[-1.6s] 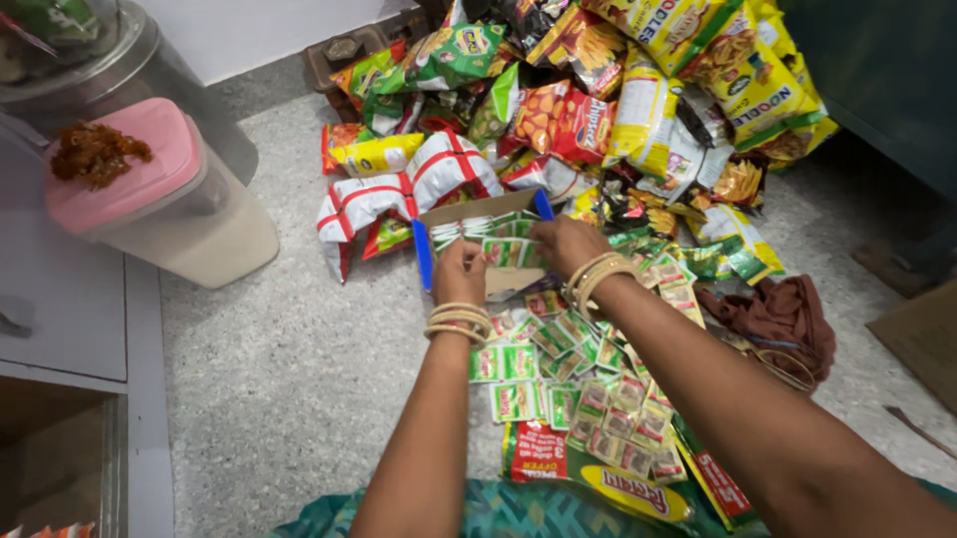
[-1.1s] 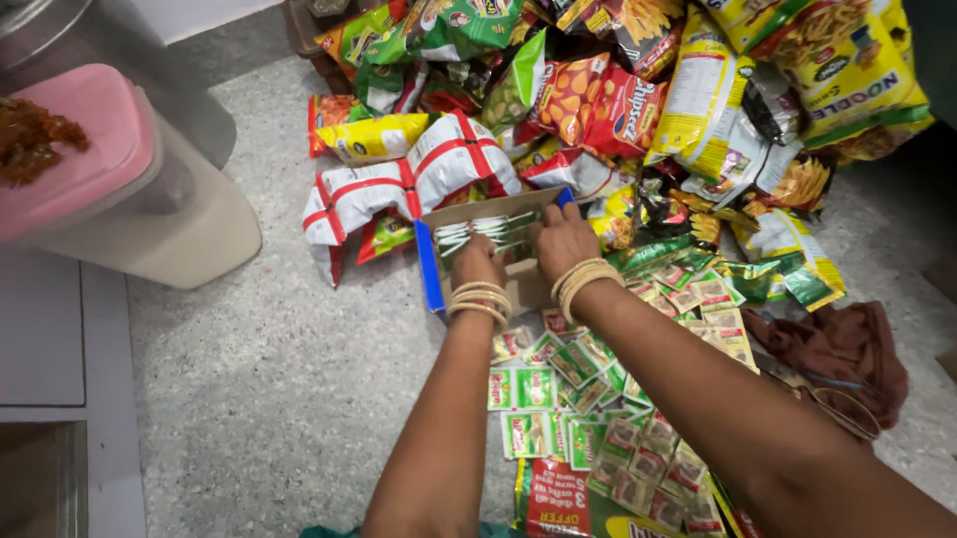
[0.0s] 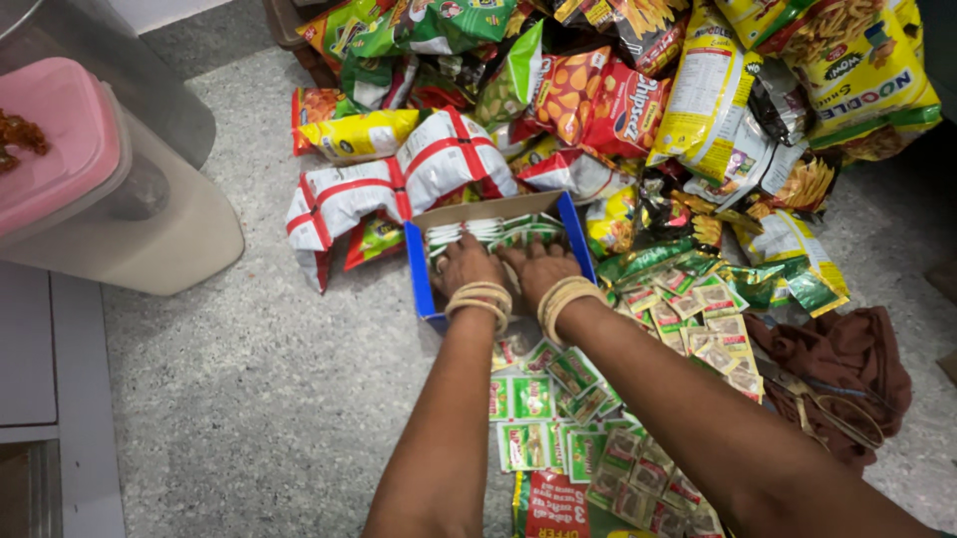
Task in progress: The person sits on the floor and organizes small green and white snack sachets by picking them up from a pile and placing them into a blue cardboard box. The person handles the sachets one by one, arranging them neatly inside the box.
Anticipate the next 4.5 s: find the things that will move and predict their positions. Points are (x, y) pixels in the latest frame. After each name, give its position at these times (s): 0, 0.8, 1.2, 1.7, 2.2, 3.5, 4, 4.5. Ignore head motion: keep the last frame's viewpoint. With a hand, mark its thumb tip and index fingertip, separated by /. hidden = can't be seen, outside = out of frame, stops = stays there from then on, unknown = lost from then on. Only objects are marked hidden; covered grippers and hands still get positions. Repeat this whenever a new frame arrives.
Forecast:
green and white sachet strip: (565, 368) (565, 368) (565, 368) (565, 368) (567, 366) (561, 335) (547, 316) (511, 258)
left hand: (492, 253)/(471, 237) (488, 256)/(475, 248) (496, 265)/(476, 253) (519, 270)/(520, 262) (552, 354)/(544, 339) (537, 336)/(530, 331) (497, 307)/(496, 296) (482, 256)/(481, 248)
right hand: (507, 292)/(498, 245) (522, 278)/(506, 243) (519, 282)/(506, 250) (531, 283)/(529, 267) (578, 384)/(576, 350) (597, 302)/(596, 298) (578, 303)/(580, 299) (540, 247)/(545, 238)

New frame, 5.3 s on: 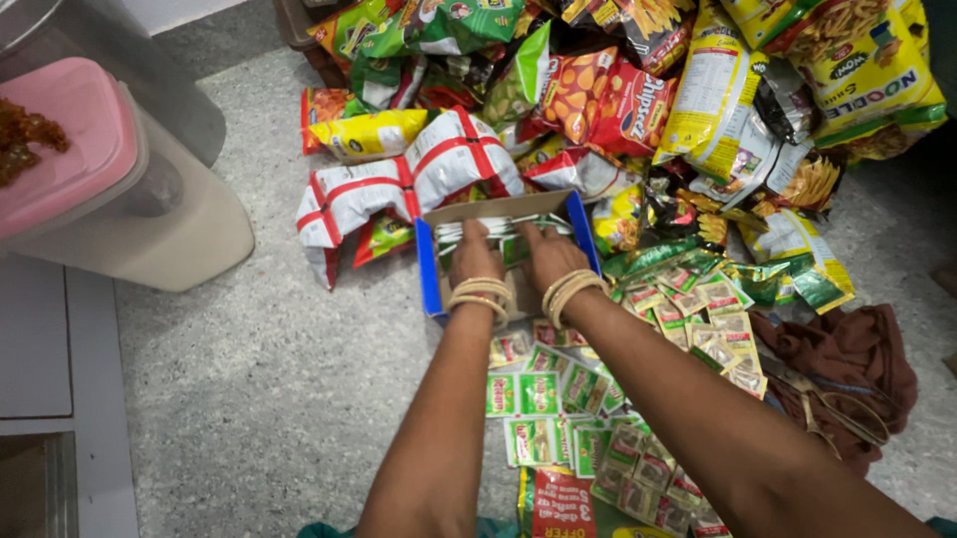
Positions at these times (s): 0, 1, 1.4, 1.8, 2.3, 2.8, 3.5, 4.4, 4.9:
green and white sachet strip: (511, 248) (504, 243) (510, 245) (516, 245) (515, 245) (521, 243) (518, 244) (537, 272) (542, 246)
left hand: (488, 251)/(479, 230) (494, 260)/(471, 229) (501, 267)/(490, 256) (503, 261)/(500, 242) (512, 270)/(503, 251) (515, 265)/(510, 241) (527, 274)/(514, 237) (506, 272)/(510, 241) (527, 276)/(535, 254)
right hand: (531, 260)/(523, 225) (535, 275)/(513, 244) (529, 281)/(513, 254) (540, 273)/(530, 240) (540, 273)/(528, 243) (545, 268)/(534, 232) (544, 270)/(535, 231) (562, 272)/(544, 245) (549, 286)/(537, 256)

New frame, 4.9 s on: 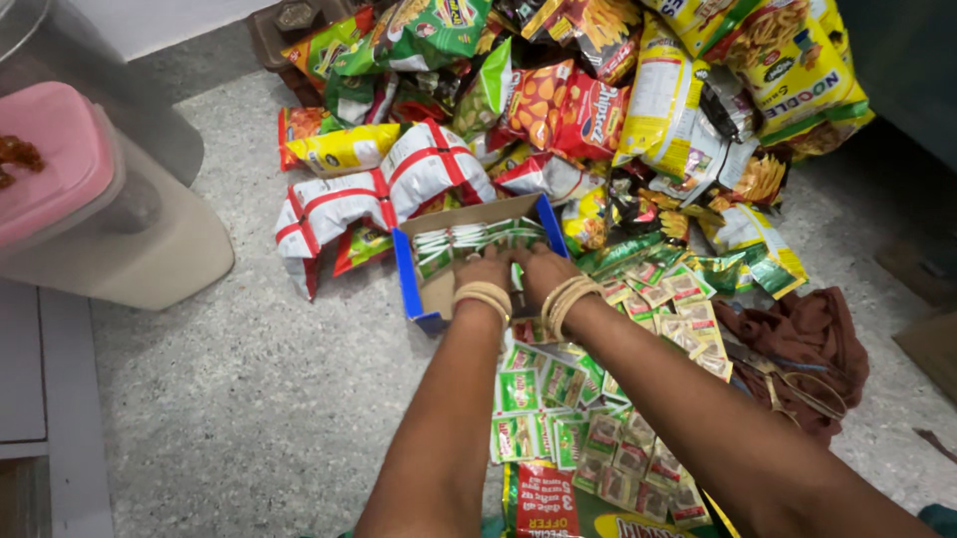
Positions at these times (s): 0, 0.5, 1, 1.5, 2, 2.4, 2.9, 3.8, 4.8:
green and white sachet strip: (511, 250) (503, 248) (497, 249) (494, 248) (490, 244) (481, 252) (483, 250) (484, 252) (493, 265)
left hand: (501, 280)/(508, 259) (486, 255)/(489, 250) (481, 249)/(471, 233) (482, 248)/(463, 234) (463, 257)/(452, 234) (473, 263)/(445, 238) (468, 249)/(463, 250) (471, 257)/(454, 252) (467, 261)/(455, 265)
right hand: (521, 289)/(508, 260) (522, 277)/(517, 269) (518, 280)/(505, 256) (520, 272)/(508, 242) (514, 274)/(499, 250) (510, 273)/(495, 242) (511, 268)/(498, 238) (512, 265)/(502, 238) (519, 275)/(509, 250)

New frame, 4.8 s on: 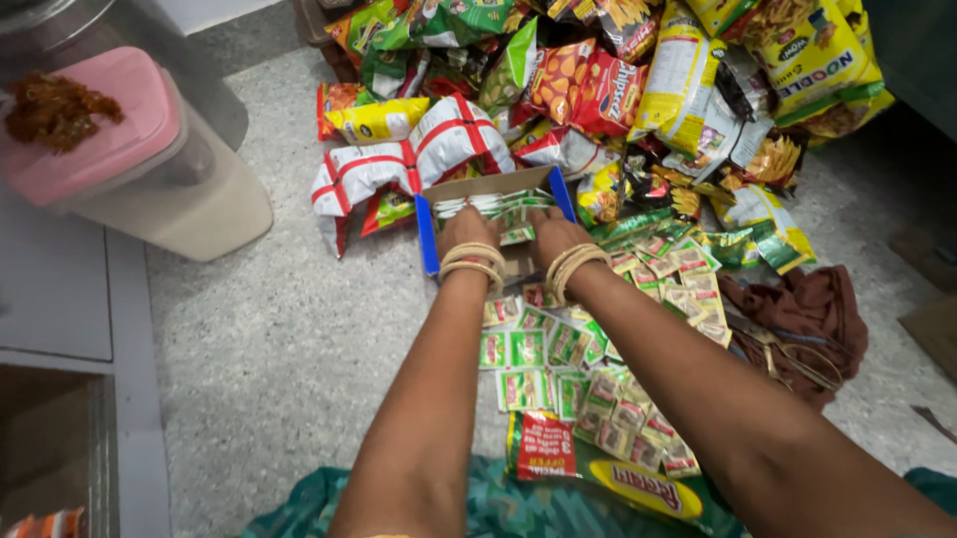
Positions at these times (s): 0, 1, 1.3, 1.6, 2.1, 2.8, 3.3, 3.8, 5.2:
green and white sachet strip: (516, 227) (517, 254) (517, 254) (517, 254) (517, 254) (517, 254) (517, 254) hidden hidden
green and white sachet strip: (510, 348) (513, 353) (513, 329) (514, 286) (512, 238) (489, 237) (496, 230) (495, 221) (503, 231)
left hand: (492, 223)/(480, 228) (501, 358)/(494, 331) (502, 322)/(493, 313) (489, 274)/(483, 268) (487, 239)/(487, 240) (465, 218)/(465, 210) (471, 228)/(472, 216) (481, 236)/(485, 225) (479, 244)/(484, 229)
right hand: (541, 238)/(532, 214) (543, 345)/(539, 329) (544, 319)/(548, 314) (547, 266)/(550, 263) (544, 226)/(547, 221) (502, 236)/(507, 225) (513, 250)/(514, 238) (513, 226)/(513, 220) (524, 221)/(513, 207)

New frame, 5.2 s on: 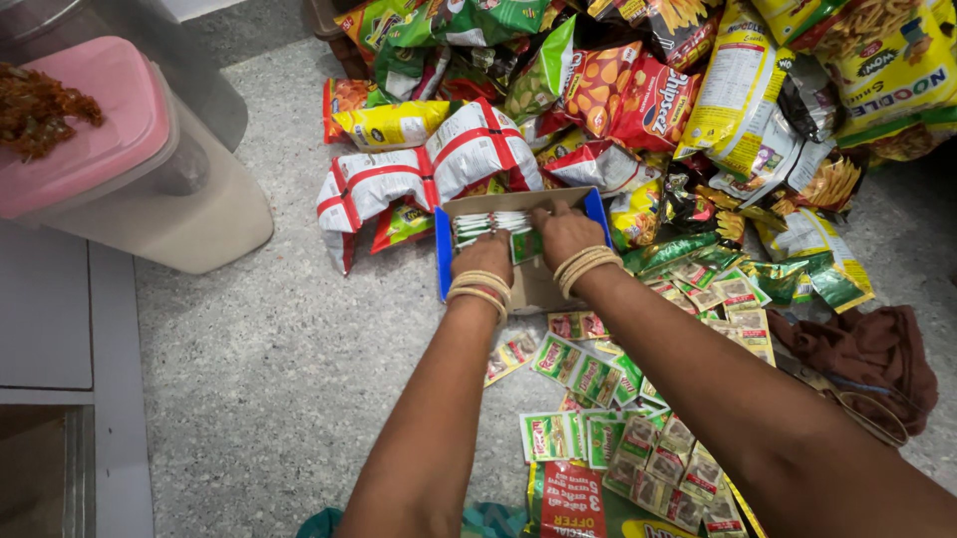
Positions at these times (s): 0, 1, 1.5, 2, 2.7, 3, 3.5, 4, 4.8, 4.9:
green and white sachet strip: (523, 244) (535, 273) (533, 241) (533, 250) (537, 243) (551, 250) (551, 250) (551, 250) hidden hidden
green and white sachet strip: (576, 369) (576, 369) (576, 369) (576, 369) (576, 369) (576, 369) (578, 371) (556, 287) (521, 241) (518, 244)
left hand: (497, 257)/(502, 239) (506, 265)/(510, 254) (531, 261)/(531, 253) (510, 243)/(511, 240) (534, 264)/(525, 252) (550, 357)/(541, 325) (561, 382)/(565, 329) (558, 290)/(558, 279) (494, 242)/(489, 228) (483, 232)/(487, 223)
right hand: (548, 234)/(536, 217) (559, 259)/(541, 245) (547, 261)/(548, 251) (556, 252)/(550, 248) (553, 272)/(546, 267) (570, 316)/(571, 315) (591, 373)/(595, 350) (555, 330)/(556, 319) (546, 241)/(556, 234) (541, 244)/(548, 235)

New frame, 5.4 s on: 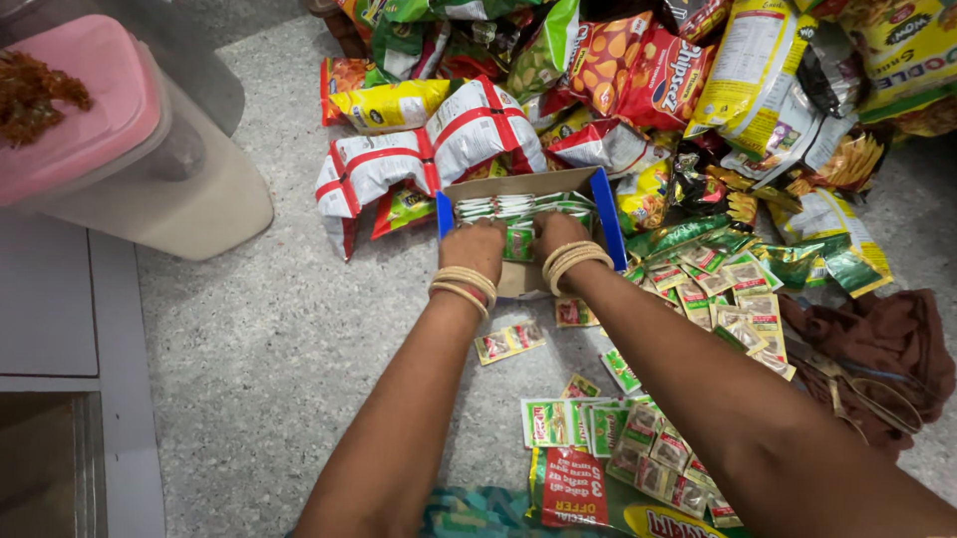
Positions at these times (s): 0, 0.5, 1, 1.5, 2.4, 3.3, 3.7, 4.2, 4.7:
green and white sachet strip: (516, 239) (514, 233) (525, 235) (494, 235) (494, 235) (494, 235) hidden hidden hidden
green and white sachet strip: (622, 369) (622, 369) (622, 369) (622, 369) (637, 331) (561, 274) (550, 281) (528, 251) (532, 235)
left hand: (491, 237)/(494, 234) (495, 246)/(500, 236) (507, 250)/(511, 241) (622, 358)/(617, 332) (628, 308)/(614, 313) (506, 236)/(513, 235) (519, 276)/(516, 231) (497, 244)/(494, 228) (504, 230)/(508, 219)
right hand: (533, 246)/(538, 237) (526, 244)/(533, 235) (538, 245)/(549, 237) (626, 319)/(636, 313) (653, 329)/(654, 307) (611, 280)/(603, 263) (583, 276)/(584, 234) (558, 242)/(564, 226) (557, 232)/(565, 214)

